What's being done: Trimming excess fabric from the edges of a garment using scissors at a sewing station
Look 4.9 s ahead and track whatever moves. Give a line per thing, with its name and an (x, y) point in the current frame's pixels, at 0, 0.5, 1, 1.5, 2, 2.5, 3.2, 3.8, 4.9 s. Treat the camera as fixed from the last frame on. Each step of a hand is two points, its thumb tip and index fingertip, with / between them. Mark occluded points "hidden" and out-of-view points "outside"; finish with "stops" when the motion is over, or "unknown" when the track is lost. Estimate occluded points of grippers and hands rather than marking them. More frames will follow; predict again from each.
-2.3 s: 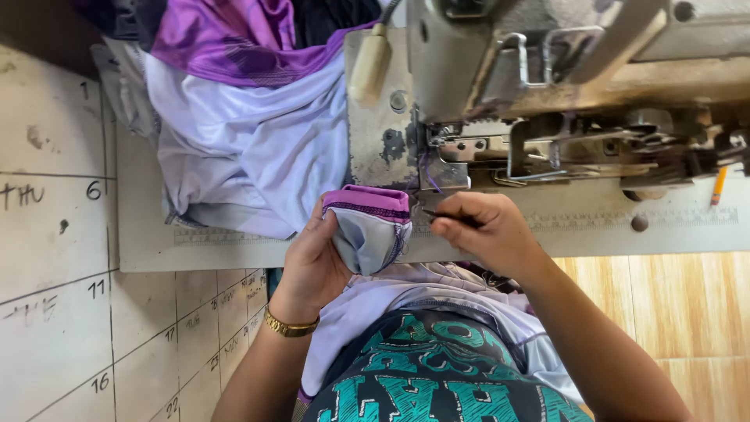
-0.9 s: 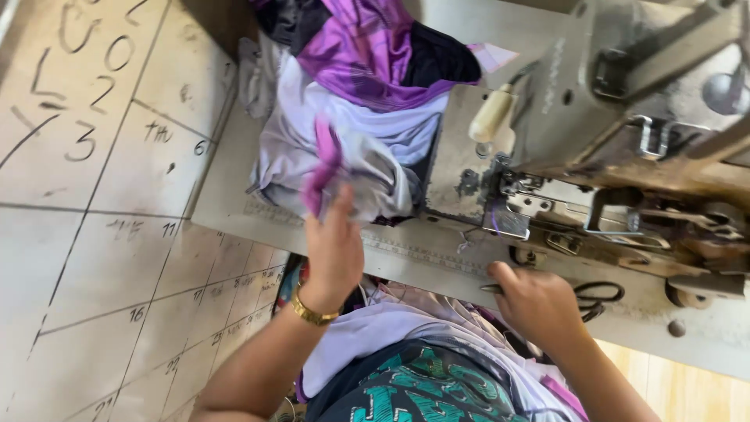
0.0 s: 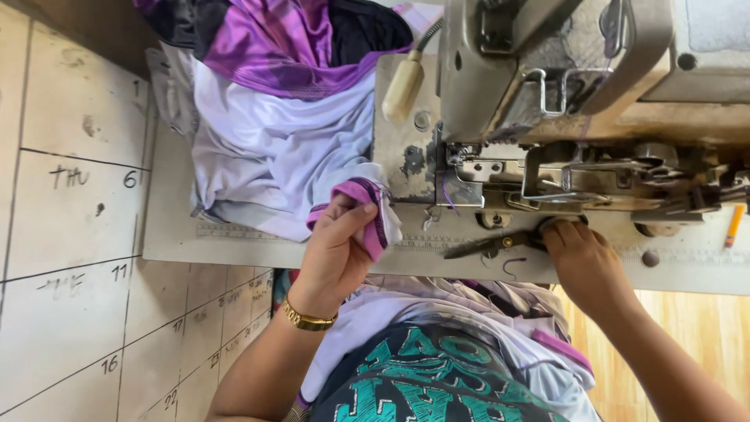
large black-handled scissors: (510, 241) (531, 295) (492, 271) (493, 266) (489, 268) (486, 265) (489, 271) (498, 263) (500, 265)
small dark thread-picking tool: (485, 288) (501, 303) stops
left hand: (373, 208)/(364, 200) (405, 220)/(395, 219) (418, 225)/(414, 227) (425, 228)/(414, 222) (417, 228)/(413, 226) (424, 237)/(413, 228) (395, 224)/(380, 220) (393, 229)/(387, 227) (390, 236)/(373, 231)
right hand: (562, 249)/(552, 236) (555, 348)/(556, 321) (502, 320)/(526, 298) (522, 308)/(526, 296) (501, 320)/(521, 295) (501, 315)/(517, 294) (511, 313)/(529, 299) (543, 293)/(548, 284) (541, 297)/(547, 273)

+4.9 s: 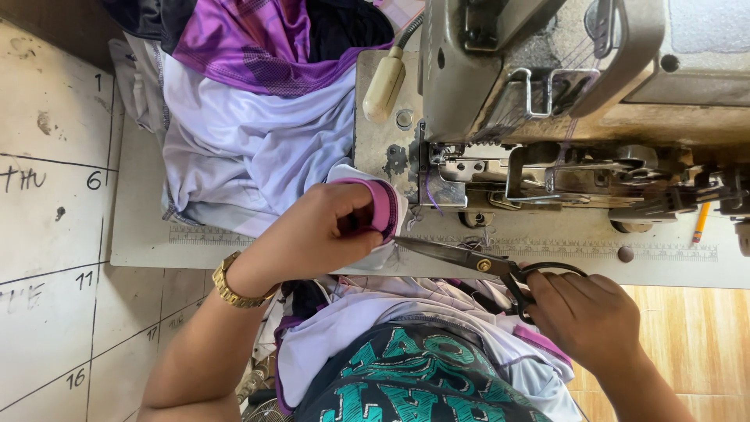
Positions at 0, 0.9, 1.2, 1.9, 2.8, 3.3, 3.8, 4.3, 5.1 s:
large black-handled scissors: (485, 265) (483, 265) (484, 270) (477, 274) (482, 272) (489, 276) (495, 277) (481, 278) (476, 274)
left hand: (375, 238)/(358, 233) (383, 240)/(362, 231) (373, 233)/(348, 226) (380, 234)/(359, 227) (384, 239)/(357, 231) (394, 241)/(387, 234) (392, 241)/(391, 216) (397, 242)/(373, 222) (399, 238)/(373, 229)
right hand: (526, 296)/(531, 272) (528, 294)/(528, 286) (498, 323)/(522, 297) (497, 324)/(514, 302) (523, 322)/(526, 298) (526, 321)/(536, 302) (545, 317)/(545, 293) (498, 322)/(515, 308) (485, 322)/(506, 303)

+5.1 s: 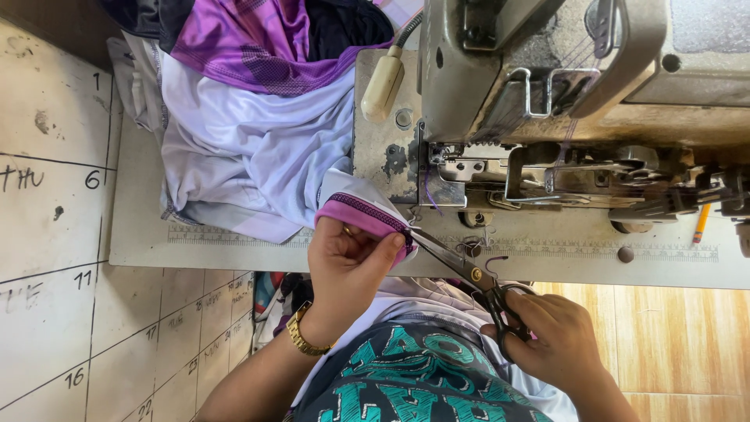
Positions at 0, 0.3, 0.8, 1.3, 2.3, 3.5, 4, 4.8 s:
large black-handled scissors: (477, 275) (472, 273) (471, 272) (469, 272) (464, 269) (462, 272) stops
left hand: (400, 239)/(374, 230) (409, 245)/(382, 234) (409, 250)/(386, 237) (398, 241)/(387, 237) (416, 252)/(394, 237) (405, 242)/(377, 196) (406, 245)/(383, 204) (388, 233)/(379, 212)
right hand: (486, 324)/(507, 304) (479, 324)/(504, 298) (477, 324)/(502, 299) (497, 315)/(501, 301) (473, 323)/(492, 294) (468, 324)/(489, 297) (466, 327)/(489, 300) (482, 318)/(503, 315)

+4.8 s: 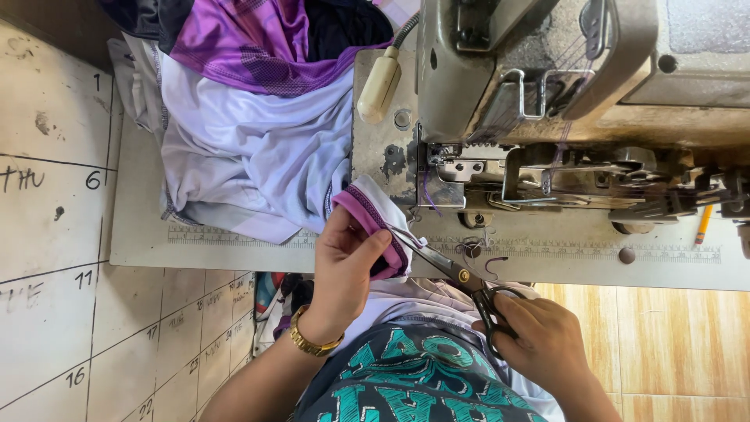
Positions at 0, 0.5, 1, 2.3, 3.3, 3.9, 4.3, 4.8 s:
left hand: (386, 233)/(377, 213) (397, 244)/(383, 242) (401, 245)/(387, 241) (404, 245)/(388, 245) (407, 251)/(378, 207) (395, 239)/(384, 217) (403, 243)/(393, 221) (412, 249)/(402, 230)
right hand: (481, 319)/(502, 316) (487, 320)/(501, 310) (484, 319)/(500, 307) (476, 324)/(492, 304) (479, 318)/(489, 304) (470, 328)/(491, 303) (477, 322)/(490, 309) (467, 321)/(484, 299)

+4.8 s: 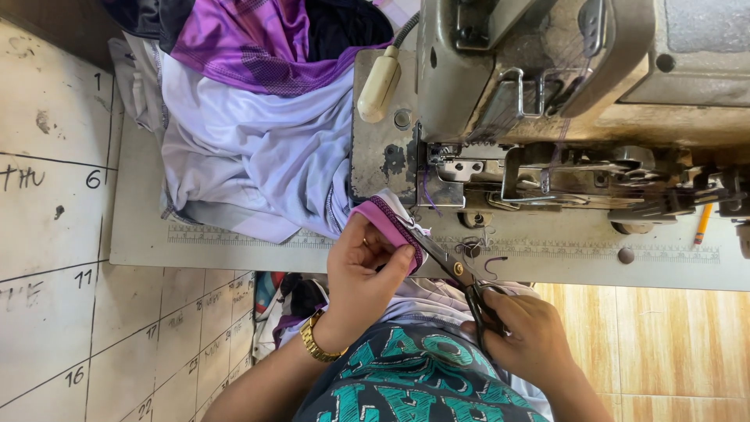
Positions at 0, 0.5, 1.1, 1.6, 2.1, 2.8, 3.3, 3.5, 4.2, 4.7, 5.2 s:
large black-handled scissors: (459, 270) (460, 270) (460, 273) (460, 272) (461, 270) (462, 275) (464, 273) (464, 272) (463, 270) (469, 266) (481, 256)
left hand: (411, 249)/(401, 230) (415, 257)/(387, 211) (407, 240)/(400, 238) (411, 245)/(398, 219) (423, 251)/(406, 221) (396, 228)/(394, 220) (409, 237)/(403, 238) (409, 235)/(403, 233) (414, 243)/(400, 216) (419, 247)/(394, 209) (373, 234)/(329, 188)
right hand: (466, 321)/(483, 299) (479, 319)/(486, 304) (466, 328)/(487, 302) (464, 328)/(486, 301) (465, 329)/(487, 301) (478, 326)/(492, 314) (471, 327)/(492, 308) (476, 323)/(493, 312) (468, 324)/(489, 307) (471, 318)/(489, 299) (493, 290)/(500, 279)

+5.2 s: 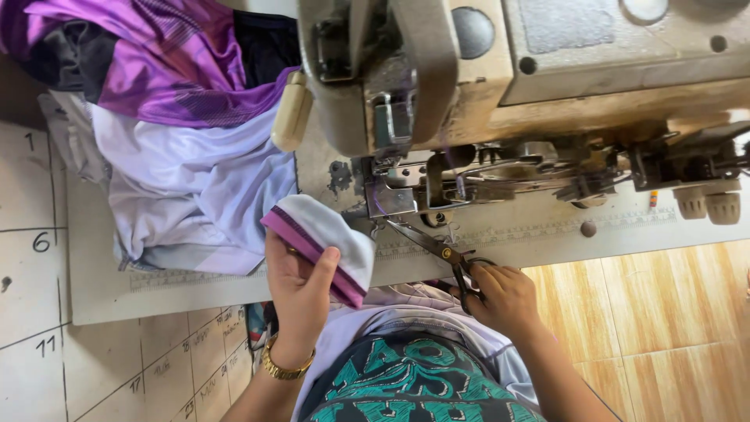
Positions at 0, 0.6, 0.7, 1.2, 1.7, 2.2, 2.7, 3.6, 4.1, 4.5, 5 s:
lavender garment with purple cuff: (240, 199) (225, 197) (173, 177) (210, 166) (217, 178) stops
large black-handled scissors: (448, 253) (450, 264) (447, 263) (449, 247) (453, 236) stops
left hand: (330, 252)/(280, 213) (219, 174)/(189, 179) (24, 115)/(12, 121) (242, 193)/(224, 179) (268, 203)/(261, 192) stops
right hand: (464, 285)/(469, 273) (473, 290)/(475, 277) (483, 284)/(480, 270) (493, 269)/(490, 253) (497, 270)/(487, 245) stops

